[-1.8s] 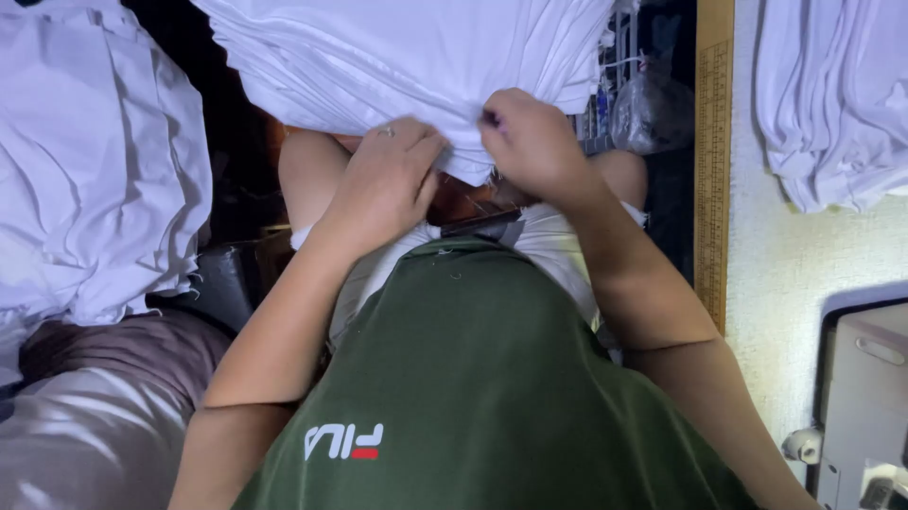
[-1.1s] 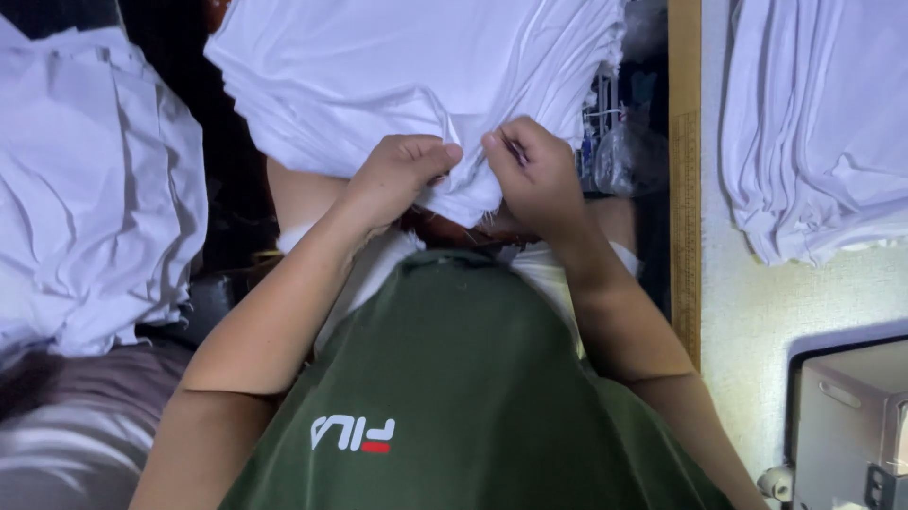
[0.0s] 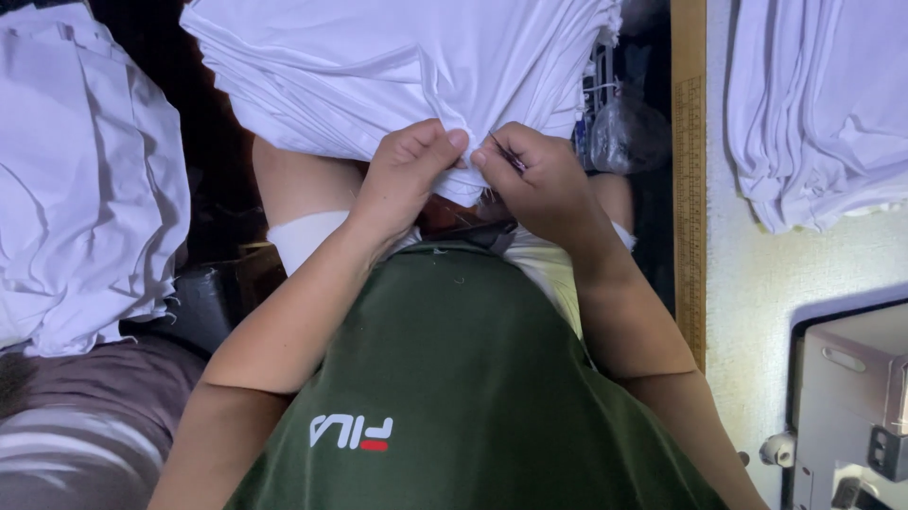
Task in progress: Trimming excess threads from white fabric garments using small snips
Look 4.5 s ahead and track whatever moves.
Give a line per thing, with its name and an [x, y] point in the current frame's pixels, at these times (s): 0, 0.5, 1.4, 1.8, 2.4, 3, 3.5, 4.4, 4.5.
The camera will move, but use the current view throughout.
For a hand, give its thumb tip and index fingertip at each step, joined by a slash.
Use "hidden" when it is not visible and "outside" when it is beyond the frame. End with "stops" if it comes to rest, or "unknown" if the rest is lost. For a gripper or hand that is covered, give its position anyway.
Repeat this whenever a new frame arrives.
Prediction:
small thread snips with pink handle: [514, 159] [518, 145] [507, 130] [492, 230] [516, 153] [517, 142] [497, 237] [540, 124] [541, 124]
white fabric garment: [426, 71] [423, 56] [429, 53] [428, 52] [435, 49] [438, 50] [437, 48] [439, 39] [439, 40]
left hand: [464, 137]/[472, 158] [449, 105]/[459, 124] [461, 102]/[474, 122] [448, 93]/[462, 112] [457, 105]/[471, 122] [455, 107]/[469, 119] [454, 94]/[470, 105] [470, 112]/[489, 109] [475, 116]/[490, 101]
right hand: [480, 154]/[481, 170] [501, 150]/[504, 123] [489, 140]/[494, 119] [492, 233]/[485, 214] [482, 176]/[498, 134] [497, 146]/[513, 117] [494, 241]/[494, 232] [516, 112]/[522, 144] [513, 112]/[519, 142]

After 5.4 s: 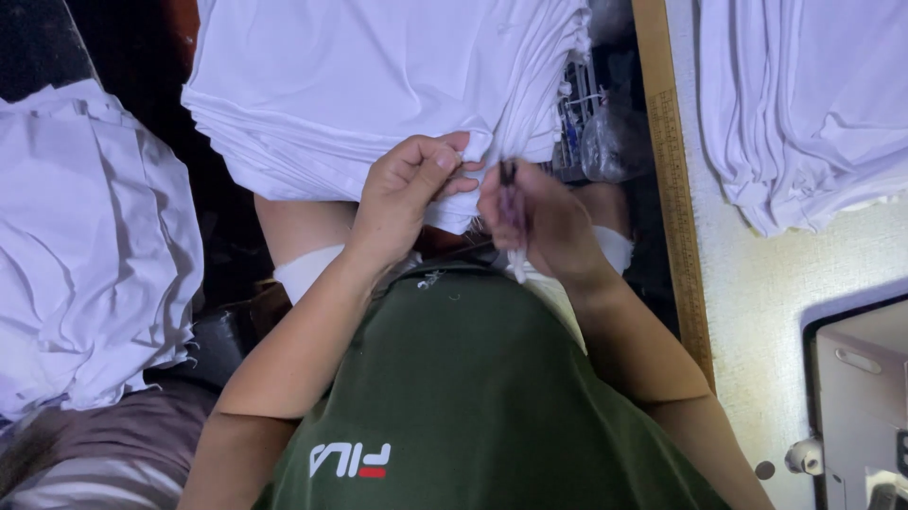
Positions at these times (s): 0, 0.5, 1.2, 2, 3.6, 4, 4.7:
small thread snips with pink handle: [512, 205] [488, 206] [531, 159] [533, 210] [491, 204] [477, 192] [483, 185]
white fabric garment: [404, 78] [407, 90] [399, 102] [426, 89] hidden [377, 66] [349, 94]
white fabric garment: hidden hidden hidden [452, 171] [418, 142] [419, 135] [409, 144]
left hand: [449, 151]/[461, 164] [456, 163]/[463, 183] [473, 234]/[445, 209] [413, 112]/[422, 110] unknown
right hand: [502, 161]/[479, 187] [487, 174]/[460, 202] [500, 158]/[496, 167] [513, 202]/[513, 201] [460, 203]/[473, 207] [453, 194]/[462, 210] [462, 181]/[479, 200]

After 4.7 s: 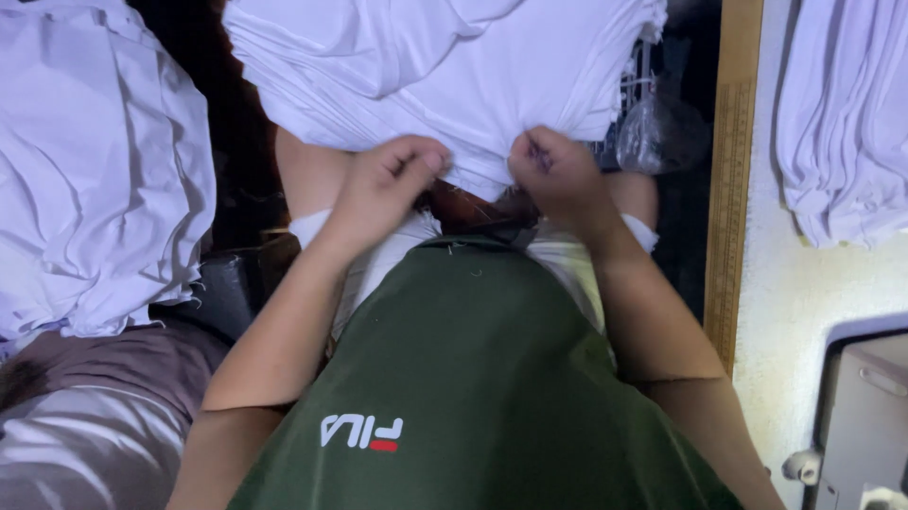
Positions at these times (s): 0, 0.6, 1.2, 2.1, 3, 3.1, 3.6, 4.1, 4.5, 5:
small thread snips with pink handle: [539, 156] [557, 168] [528, 177] [544, 170] [540, 170] [539, 170] [518, 177] [548, 155] [567, 146] [571, 150]
white fabric garment: [475, 99] [489, 100] [497, 98] [494, 89] [493, 91] [493, 92] [492, 93] [505, 86] stops
left hand: [438, 158]/[449, 157] [482, 140]/[497, 161] [501, 152]/[509, 175] [487, 140]/[499, 148] [478, 129]/[485, 141] [477, 130]/[484, 142] [479, 130]/[485, 145] [517, 166]/[524, 143] [506, 145]/[522, 138] [517, 146]/[525, 162]
right hand: [516, 149]/[532, 171] [513, 168]/[528, 161] [509, 173]/[518, 187] [518, 174]/[532, 144] [519, 177]/[529, 150] [518, 178]/[532, 144] [516, 184]/[520, 160] [516, 157]/[523, 140] [543, 140]/[540, 152] [555, 130]/[545, 164]

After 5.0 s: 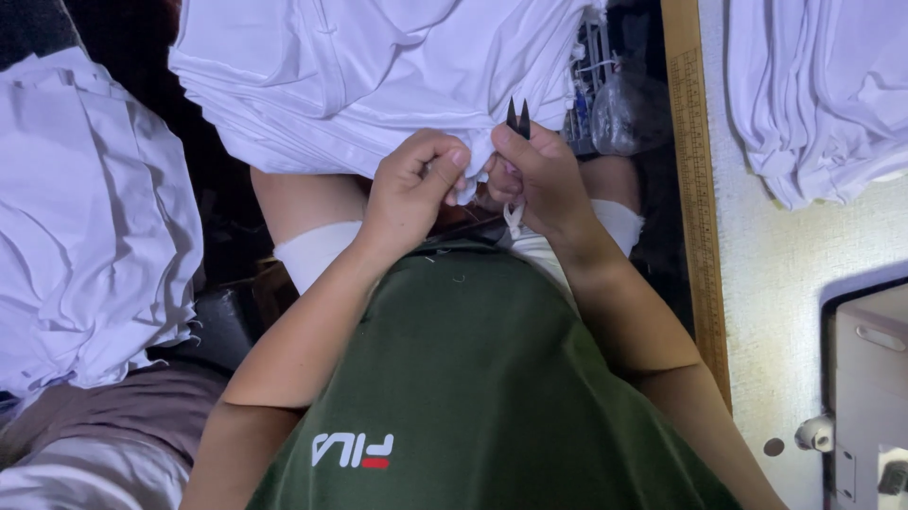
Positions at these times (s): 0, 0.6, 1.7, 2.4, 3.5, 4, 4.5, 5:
small thread snips with pink handle: [516, 142] [496, 199] [472, 165] [500, 150] [483, 187] [476, 188] stops
white fabric garment: [440, 92] [441, 93] hidden [351, 55] stops
white fabric garment: hidden hidden [448, 112] [443, 108] [442, 111] [442, 106] [437, 101] [436, 96]
right hand: [497, 124]/[494, 159] [495, 171]/[473, 198] [447, 172]/[468, 156] [460, 146]/[456, 152] [468, 178]/[465, 169] [471, 185]/[468, 179] [454, 187]/[459, 175] [461, 175]/[456, 169]

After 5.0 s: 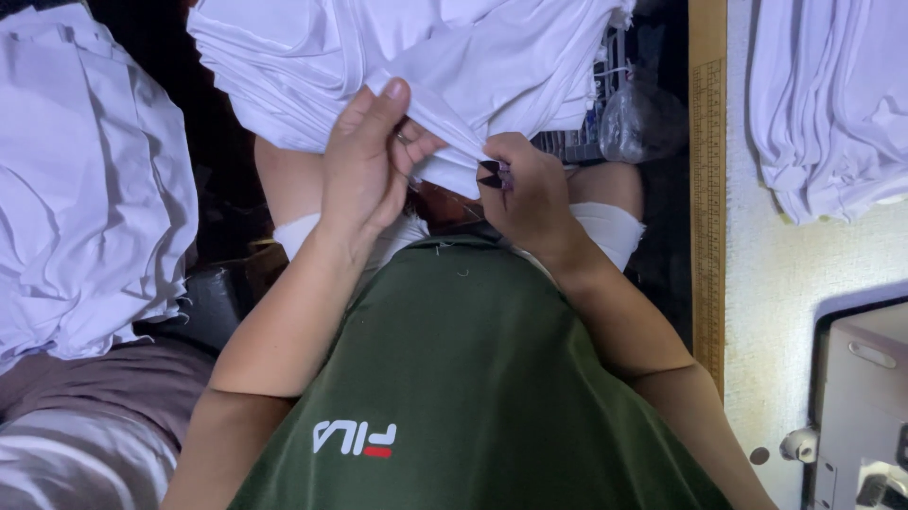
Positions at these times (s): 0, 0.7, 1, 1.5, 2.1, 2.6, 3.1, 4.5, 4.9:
small thread snips with pink handle: [498, 174] [554, 185] [528, 179] [529, 186] [536, 182] [514, 178] [485, 235] [494, 233] [515, 170]
left hand: [406, 92]/[418, 98] [454, 141]/[464, 153] [465, 149]/[471, 158] [481, 148]/[483, 153] [442, 132]/[451, 143] [445, 139]/[452, 146] [452, 131]/[461, 139] [431, 114]/[444, 129] [434, 117]/[446, 132]
right hand: [489, 165]/[483, 159] [515, 169]/[513, 177] [494, 170]/[501, 179] [497, 174]/[504, 190] [511, 190]/[523, 155] [492, 184]/[505, 150] [494, 232]/[491, 216] [481, 236]/[477, 206] [488, 175]/[498, 143]

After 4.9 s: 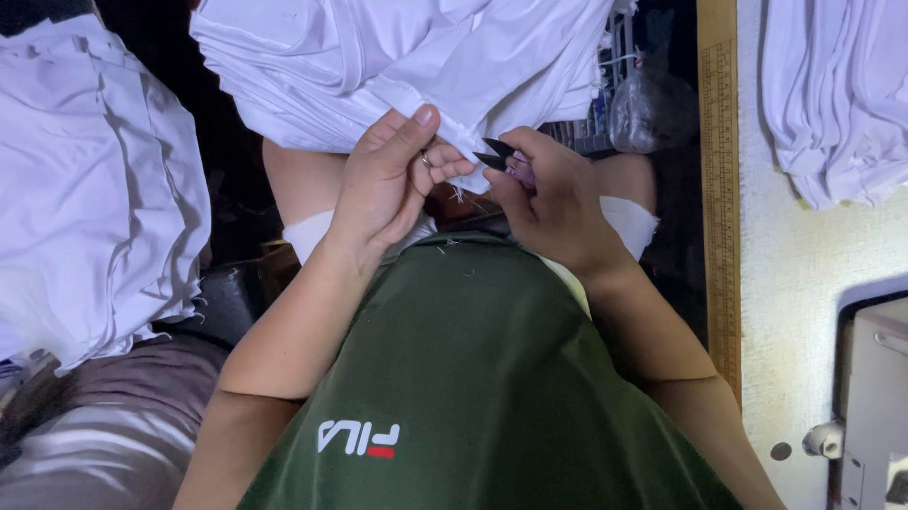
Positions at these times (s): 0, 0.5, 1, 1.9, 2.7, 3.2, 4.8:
small thread snips with pink handle: [511, 162] [541, 159] [543, 124] [547, 135] [548, 137] [555, 163] [547, 158]
white fabric garment: [472, 82] [473, 78] [477, 68] [479, 77] [486, 75] [489, 68] hidden
left hand: [428, 111]/[441, 126] [455, 130]/[462, 124] [457, 133]/[474, 118] [504, 168]/[486, 137] [511, 169]/[492, 123] [481, 132]/[495, 145] unknown
right hand: [484, 168]/[493, 135] [501, 150]/[504, 136] [513, 115]/[520, 150] [520, 124]/[533, 152] [523, 124]/[538, 153] [544, 124]/[529, 149] [520, 148]/[546, 174]

